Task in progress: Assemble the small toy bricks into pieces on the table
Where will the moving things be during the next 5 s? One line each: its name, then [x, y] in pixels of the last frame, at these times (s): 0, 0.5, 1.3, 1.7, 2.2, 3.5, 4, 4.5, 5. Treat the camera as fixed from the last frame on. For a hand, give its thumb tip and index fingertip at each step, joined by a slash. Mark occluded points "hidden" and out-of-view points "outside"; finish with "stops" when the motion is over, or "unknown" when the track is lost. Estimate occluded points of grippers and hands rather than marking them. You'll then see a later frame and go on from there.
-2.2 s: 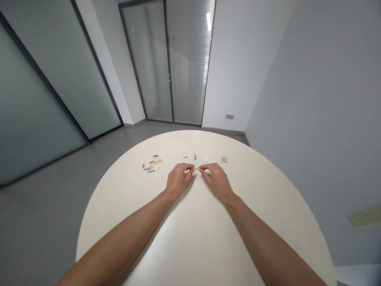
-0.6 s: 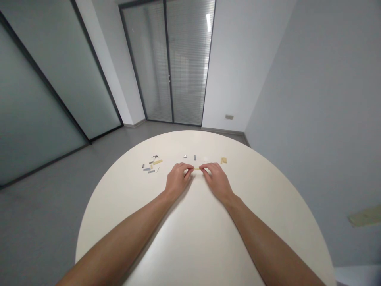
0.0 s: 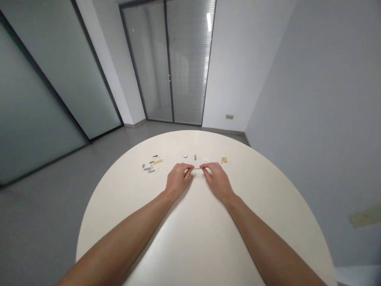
small tan toy brick: [197, 168] [197, 169] [196, 171] [196, 171] [196, 170] [211, 168] [215, 164] [218, 162] [221, 160]
right hand: [204, 169]/[200, 168] [203, 170]/[199, 169] [201, 172]/[200, 172] [203, 173]/[200, 173] [201, 173]/[199, 172] [214, 171]/[212, 170] [215, 169]/[213, 169] [211, 170]/[212, 169] [210, 169]/[213, 166]

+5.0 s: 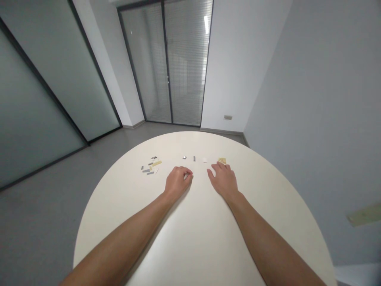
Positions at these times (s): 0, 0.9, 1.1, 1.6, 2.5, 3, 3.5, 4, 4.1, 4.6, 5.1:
long tan toy brick: [157, 163] [157, 163] [157, 163] [157, 164] [195, 174] [195, 173] stops
left hand: [190, 175]/[192, 175] [183, 170]/[184, 167] [177, 168]/[174, 162] [176, 168]/[169, 163] [192, 180]/[196, 164] [192, 174]/[194, 173] [193, 174]/[194, 173] [193, 175]/[194, 174] [194, 174]/[194, 174] [193, 174]/[194, 173] [191, 173]/[193, 171]
right hand: [209, 170]/[212, 167] [209, 171]/[210, 167] [209, 172]/[209, 168] [209, 172]/[209, 168] [199, 175]/[199, 174] [197, 174]/[197, 172] [199, 174]/[197, 172] [199, 175]/[197, 172] [199, 175]/[197, 172] stops

